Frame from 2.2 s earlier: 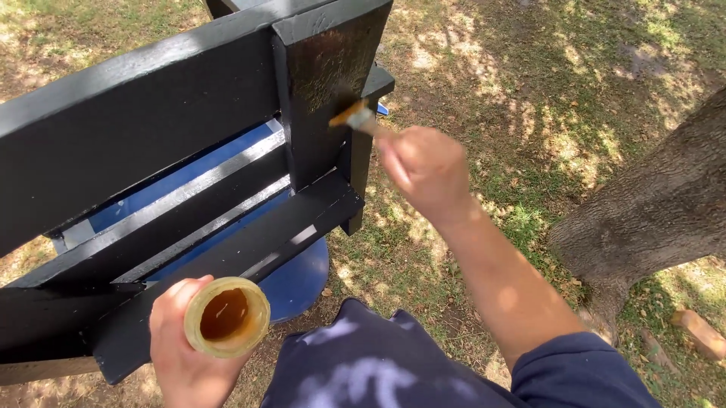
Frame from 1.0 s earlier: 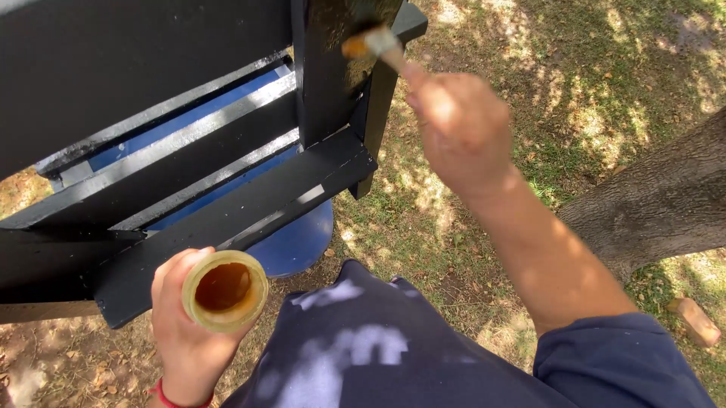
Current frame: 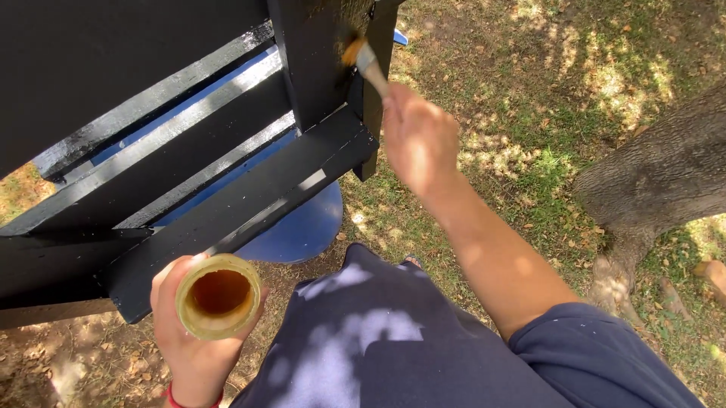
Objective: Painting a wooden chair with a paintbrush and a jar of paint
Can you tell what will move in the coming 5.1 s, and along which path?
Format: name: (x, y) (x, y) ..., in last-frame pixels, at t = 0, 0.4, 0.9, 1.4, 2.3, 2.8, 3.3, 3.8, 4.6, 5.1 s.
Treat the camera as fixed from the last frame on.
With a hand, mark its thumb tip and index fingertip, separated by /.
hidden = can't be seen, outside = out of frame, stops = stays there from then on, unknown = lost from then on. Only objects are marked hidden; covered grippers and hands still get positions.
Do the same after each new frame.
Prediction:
wooden-handled paintbrush with orange bristles: (380, 84) (361, 124) (384, 76) (361, 114) (349, 97) (370, 9) (348, 128) (380, 7) (354, 6) outside
glass jar of amber varnish: (219, 297) (213, 314) (217, 304) (218, 300) (224, 305) (221, 308) (218, 305) (224, 297) (211, 293) (213, 284)
left hand: (267, 297)/(204, 259) (261, 309)/(196, 273) (263, 299)/(201, 268) (267, 296)/(214, 269) (268, 304)/(208, 269) (265, 307)/(210, 273) (256, 308)/(203, 273) (256, 308)/(209, 266) (239, 305)/(204, 263) (240, 301)/(203, 254)
right hand: (394, 96)/(386, 103) (372, 138)/(368, 138) (398, 91)/(382, 99) (370, 122)/(360, 135) (363, 107)/(350, 124) (387, 35)/(364, 57) (358, 134)/(358, 156) (399, 60)/(388, 8) (364, 49)/(368, 5) outside

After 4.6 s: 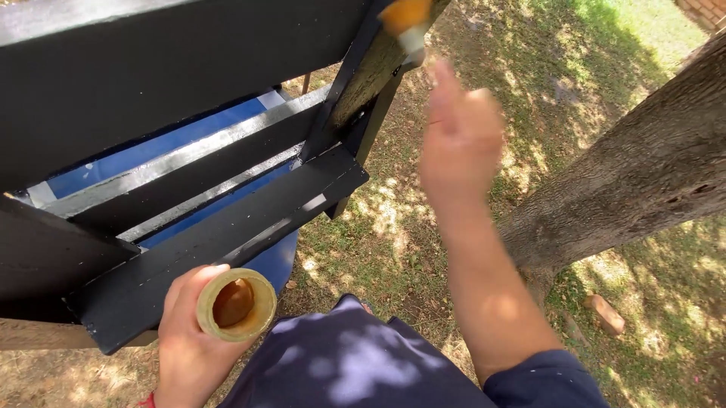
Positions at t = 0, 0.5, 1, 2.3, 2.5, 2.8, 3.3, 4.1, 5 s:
wooden-handled paintbrush with orange bristles: (427, 62) (445, 38) (406, 112) (422, 138) (418, 100) (357, 63) (377, 2) (351, 96) outside
glass jar of amber varnish: (236, 305) (238, 296) (247, 287) (229, 317) (215, 334) (199, 348) (187, 357) (184, 363) (208, 356)
left hand: (264, 318)/(231, 273) (265, 313)/(230, 264) (278, 303)/(238, 256) (259, 325)/(219, 282) (241, 349)/(210, 294) (218, 365)/(200, 304) (194, 389)/(189, 314) (197, 395)/(181, 317) (218, 386)/(211, 312)
right hand: (436, 89)/(430, 64) (470, 59)/(468, 53) (421, 122)/(405, 106) (414, 175)/(420, 161) (404, 148)/(413, 121) (338, 84)/(356, 98) (361, 30)/(371, 37) (345, 105)/(354, 117) outside

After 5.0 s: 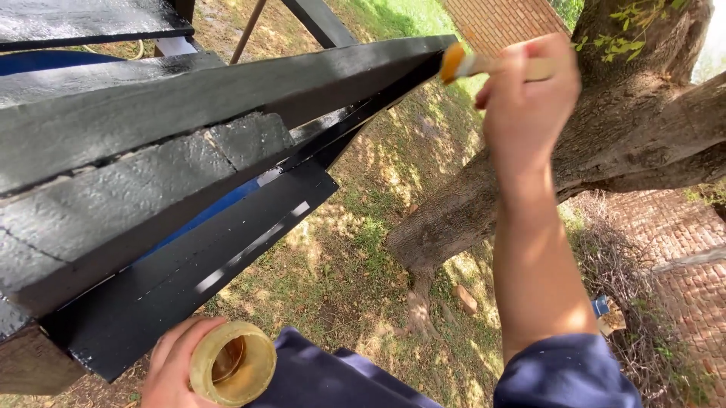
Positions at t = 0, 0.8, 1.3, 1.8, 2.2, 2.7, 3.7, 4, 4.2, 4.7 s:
wooden-handled paintbrush with orange bristles: (495, 66) (422, 105) (428, 169) (454, 213) (495, 205) (495, 211) (491, 202) stops
glass jar of amber varnish: (231, 363) (269, 342) (366, 254) (452, 215) (475, 219) (474, 229) (462, 222) (469, 214) (469, 210) (462, 207)
left hand: (247, 390)/(227, 319) (286, 350)/(255, 306) (380, 271)/(335, 234) (447, 213)/(443, 200) (468, 213)/(470, 204) (470, 226)/(469, 217) (458, 221)/(457, 211) (463, 211)/(468, 204) (463, 206)/(469, 199) (455, 200)/(461, 194)
right hand: (513, 62)/(496, 66) (433, 114)/(417, 121) (448, 184)/(441, 170) (441, 182)/(436, 174) (512, 206)/(504, 194) (506, 226)/(493, 220) (503, 205)/(489, 198) (499, 201)/(490, 187) (501, 200)/(493, 184) (498, 200)/(488, 194)

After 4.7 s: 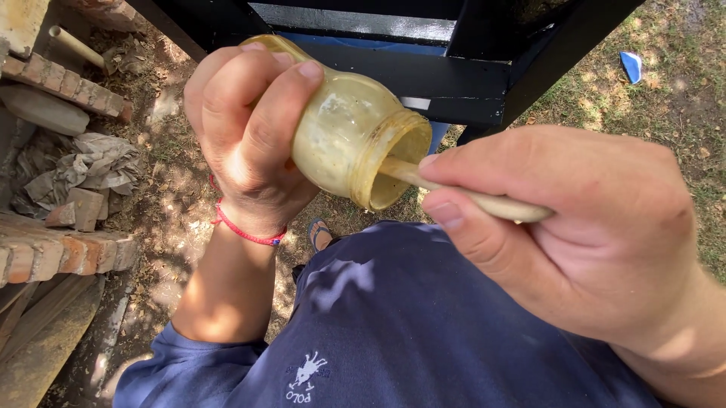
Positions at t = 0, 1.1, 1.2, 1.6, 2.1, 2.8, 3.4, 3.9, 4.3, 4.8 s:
wooden-handled paintbrush with orange bristles: (413, 175) (368, 122) (349, 108) (170, 2) outside outside outside outside outside outside
glass jar of amber varnish: (346, 130) (285, 132) (265, 127) (167, 87) (45, 70) (34, 80) (5, 78) (7, 78) (24, 77) (32, 78)
left hand: (326, 92)/(308, 67) (297, 150)/(249, 82) (283, 145)/(229, 80) (193, 117)/(144, 52) (64, 94)/(30, 32) (53, 98)/(16, 40) (35, 95)/outside (37, 96)/outside (47, 93)/(5, 39) (58, 94)/(15, 40)
right hand: (434, 200)/(435, 171) (426, 110)/(409, 79) (415, 73)/(400, 58) (175, 41)/(228, 35) outside outside outside outside outside outside

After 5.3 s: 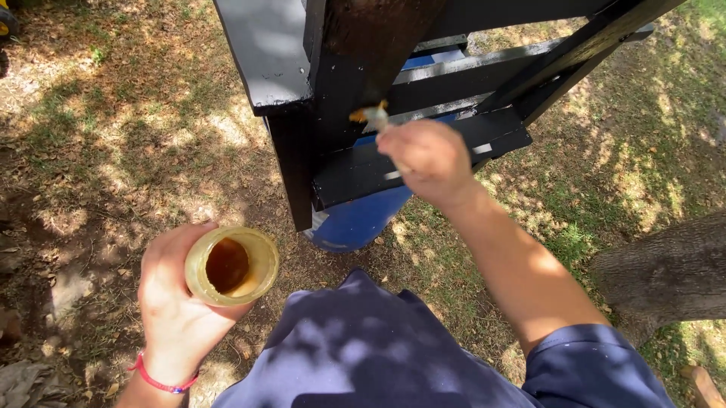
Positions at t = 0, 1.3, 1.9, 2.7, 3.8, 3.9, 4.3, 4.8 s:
wooden-handled paintbrush with orange bristles: (387, 133) (348, 113) (383, 56) (344, 129) (420, 111) (397, 97) (359, 151) (390, 103)
glass jar of amber varnish: (231, 265) (211, 289) (204, 302) (196, 302) (208, 298) (208, 301) (208, 301) (217, 303)
left hand: (250, 264)/(210, 231) (239, 300)/(183, 256) (239, 317)/(180, 268) (229, 303)/(178, 267) (244, 302)/(192, 259) (244, 305)/(190, 260) (249, 313)/(186, 266) (251, 318)/(195, 267)
right hand: (388, 139)/(382, 143) (357, 127)/(346, 133) (383, 96)/(388, 82) (345, 143)/(350, 141) (401, 113)/(409, 100) (387, 125)/(390, 120) (359, 158)/(352, 160) (396, 128)/(400, 120)

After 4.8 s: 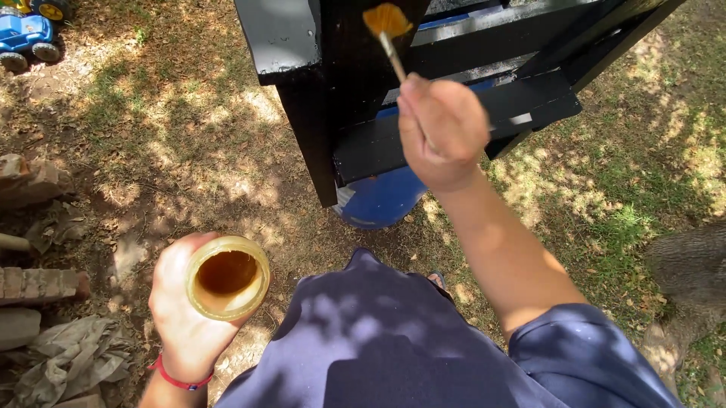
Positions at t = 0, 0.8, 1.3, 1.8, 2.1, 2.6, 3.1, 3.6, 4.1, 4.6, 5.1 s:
wooden-handled paintbrush with orange bristles: (399, 70) (382, 92) (398, 54) (402, 99) outside (460, 12) (392, 108) (409, 56) (393, 106) (409, 93) (361, 134)
glass jar of amber varnish: (228, 278) (220, 276) (227, 267) (220, 270) (236, 268) (230, 272) (225, 275) (219, 268) (224, 266) (206, 281) (219, 290)
left hand: (261, 293)/(207, 242) (264, 279)/(204, 236) (257, 262)/(211, 226) (261, 268)/(210, 230) (269, 267)/(223, 228) (234, 287)/(205, 234) (236, 284)/(203, 236) (253, 278)/(197, 230) (256, 281)/(200, 229) (245, 288)/(188, 242) (259, 298)/(202, 252)
right hand: (408, 99)/(409, 89) (390, 117)/(388, 106) (402, 97)/(400, 79) (407, 116)/(399, 109) (481, 17)/(479, 5) (460, 47)/(458, 31) (396, 128)/(389, 119) (432, 86)/(428, 70) (403, 113)/(397, 112) (414, 113)/(402, 108) (359, 148)/(350, 146)

